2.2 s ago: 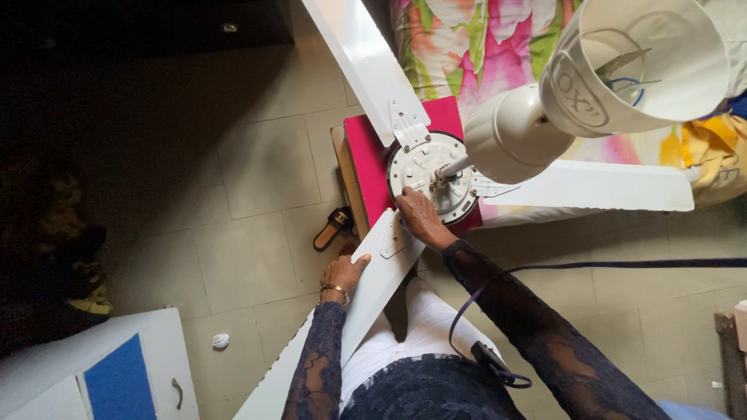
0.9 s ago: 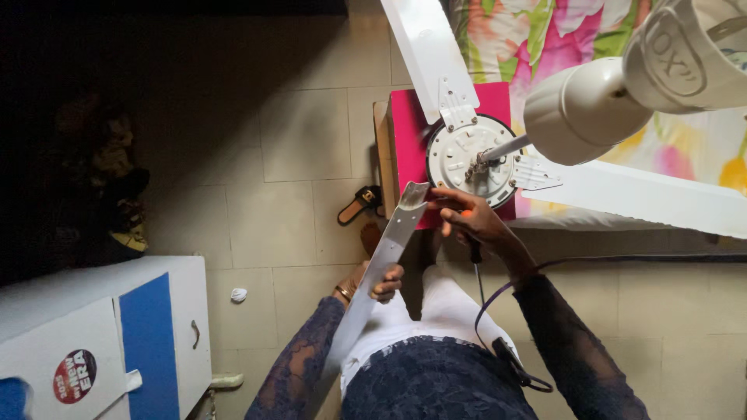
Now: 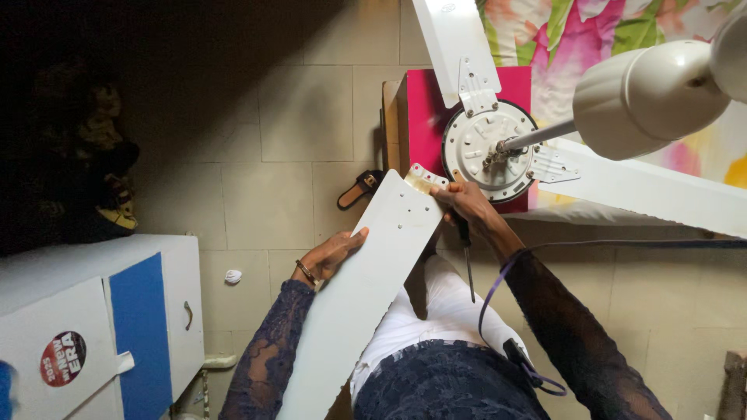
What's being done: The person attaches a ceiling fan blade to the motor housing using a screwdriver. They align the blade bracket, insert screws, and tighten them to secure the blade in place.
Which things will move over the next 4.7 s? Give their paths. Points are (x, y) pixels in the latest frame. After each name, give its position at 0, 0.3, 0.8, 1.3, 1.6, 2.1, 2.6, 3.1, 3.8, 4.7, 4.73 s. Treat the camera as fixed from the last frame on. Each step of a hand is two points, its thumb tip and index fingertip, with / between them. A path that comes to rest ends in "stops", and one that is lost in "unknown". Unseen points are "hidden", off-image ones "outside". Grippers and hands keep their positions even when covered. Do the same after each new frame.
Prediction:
white fan blade with bracket: (353, 297) (362, 295) (368, 289) (367, 284) (365, 281) stops
black-handled screwdriver: (466, 245) (486, 261) (479, 262) (476, 257) (476, 256) (476, 256) (466, 256) stops
left hand: (366, 231)/(370, 250) (378, 241)/(379, 255) (389, 232)/(384, 243) (388, 227)/(381, 236) (387, 225)/(383, 235) (388, 224)/(380, 234) (385, 225)/(379, 235) (388, 222)/(381, 233) stops
right hand: (431, 190)/(437, 204) (439, 219)/(450, 230) (447, 213)/(454, 226) (445, 208)/(452, 222) stops

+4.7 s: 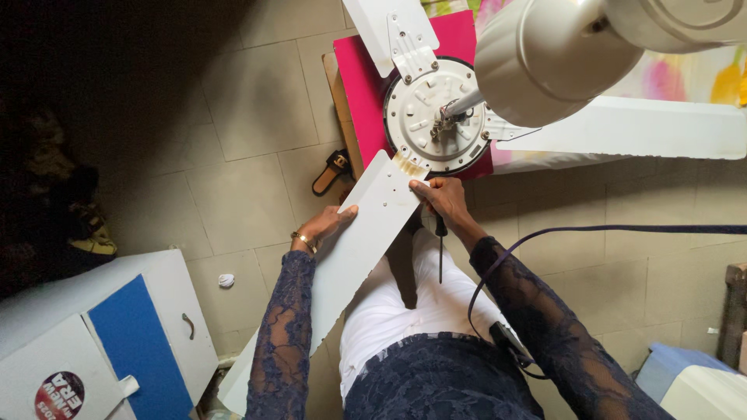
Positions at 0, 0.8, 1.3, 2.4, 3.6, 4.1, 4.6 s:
white fan blade with bracket: (338, 271) (337, 270) (341, 266) (340, 262) (315, 273) (252, 328) (279, 317)
black-handled screwdriver: (441, 236) (449, 235) hidden (468, 241) (396, 278) (342, 305) (361, 300)
left hand: (357, 208)/(355, 218) (356, 208)/(353, 218) (354, 208)/(352, 216) (358, 205)/(350, 209) (290, 242)/(297, 254) (245, 307)/(272, 306) (246, 284)/(267, 280)
right hand: (412, 184)/(424, 198) (413, 185)/(427, 198) (562, 398)/(497, 371) (424, 196)/(430, 202) (335, 235)/(327, 231) (266, 274)/(286, 249) (304, 254)/(321, 261)

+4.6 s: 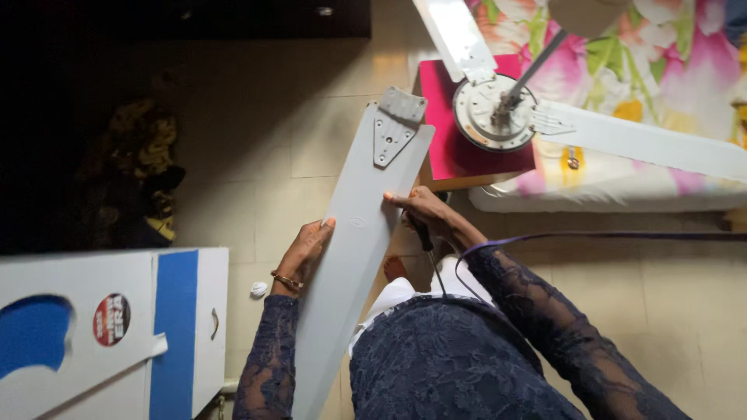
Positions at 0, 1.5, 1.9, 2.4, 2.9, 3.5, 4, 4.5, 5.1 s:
white fan blade with bracket: (351, 257) (370, 251) (375, 257) (392, 242) (410, 232) (403, 219) stops
black-handled screwdriver: (428, 250) (488, 253) (520, 237) (513, 209) (533, 189) (528, 203) (503, 210) stops
left hand: (333, 218)/(344, 230) (351, 221)/(339, 244) (356, 222)/(345, 247) (375, 209)/(364, 232) (395, 201)/(383, 224) (387, 192)/(376, 219) (392, 187)/(382, 214) (390, 188)/(380, 220) (401, 186)/(383, 210)
right hand: (390, 196)/(399, 211) (456, 208)/(454, 208) (480, 188)/(477, 193) (489, 159)/(485, 166) (481, 139)/(490, 156) (484, 168)/(485, 178) (478, 170)/(480, 181) stops

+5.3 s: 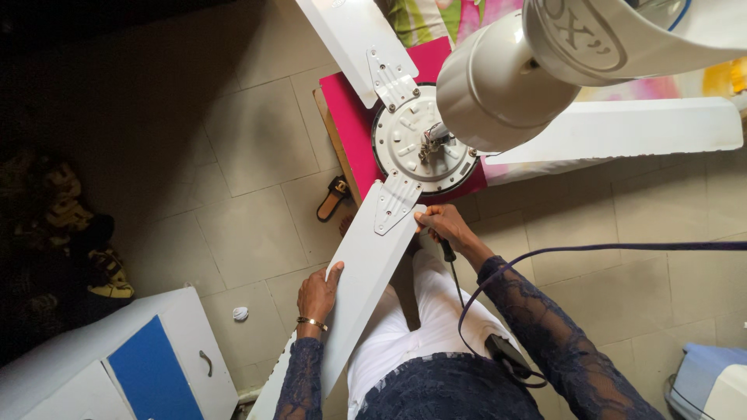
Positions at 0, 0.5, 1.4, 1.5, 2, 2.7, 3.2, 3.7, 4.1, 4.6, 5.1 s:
black-handled screwdriver: (451, 260) (451, 260) hidden hidden hidden hidden hidden (484, 187) (482, 214) (479, 245) (466, 259)
left hand: (341, 263)/(332, 281) (341, 262)/(330, 286) (330, 279)/(318, 307) (331, 279)/(318, 308) (330, 280)/(318, 308) (333, 277)/(319, 307) (335, 273)/(324, 299) (331, 278)/(318, 306) (339, 265)/(329, 283) (339, 266)/(328, 290) (340, 264)/(329, 290)
right hand: (416, 216)/(423, 223) (417, 216)/(423, 224) (420, 194)/(422, 180) (419, 192)/(421, 179) (422, 190)/(423, 179) (421, 190)/(422, 180) (433, 176)/(435, 166) (425, 166)/(424, 160) (448, 180)/(450, 173) (460, 200)/(454, 198) (424, 217)/(431, 218)

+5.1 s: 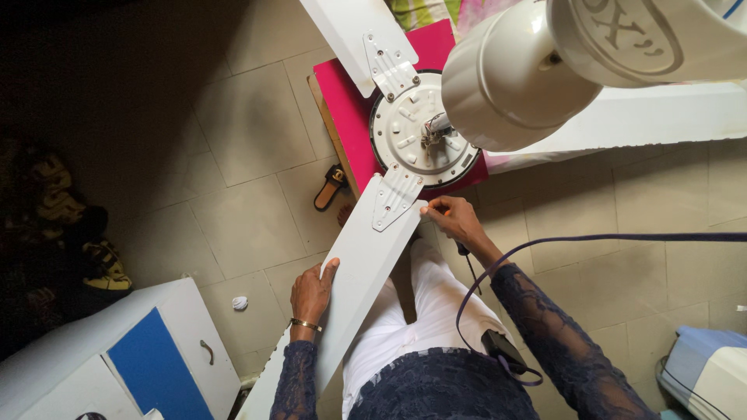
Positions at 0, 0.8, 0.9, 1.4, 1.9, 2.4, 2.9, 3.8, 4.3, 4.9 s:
black-handled screwdriver: (466, 253) (463, 250) (463, 250) (464, 250) (464, 250) (464, 250) (463, 250) (463, 249) (445, 197) (455, 229)
right hand: (423, 210)/(430, 210) (422, 206)/(429, 209) (422, 206)/(429, 209) (423, 206)/(430, 209) (424, 207)/(430, 208) (424, 206)/(431, 208) (424, 206)/(430, 208) (425, 205)/(431, 208) (428, 184)/(428, 174) (433, 187)/(425, 180)

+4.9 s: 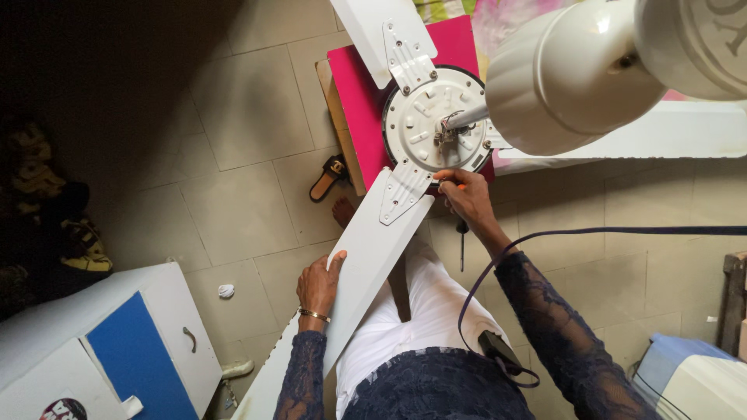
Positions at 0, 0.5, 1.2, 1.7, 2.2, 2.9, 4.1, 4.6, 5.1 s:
black-handled screwdriver: (462, 230) (463, 228) (468, 203) (471, 185) (479, 181) (478, 184) (479, 191) stops
right hand: (444, 186)/(436, 179) (436, 182)/(435, 176) (411, 168)/(410, 157) (407, 168)/(405, 161) (407, 167)/(408, 163) (407, 168)/(410, 166) (395, 164)/(411, 161) stops

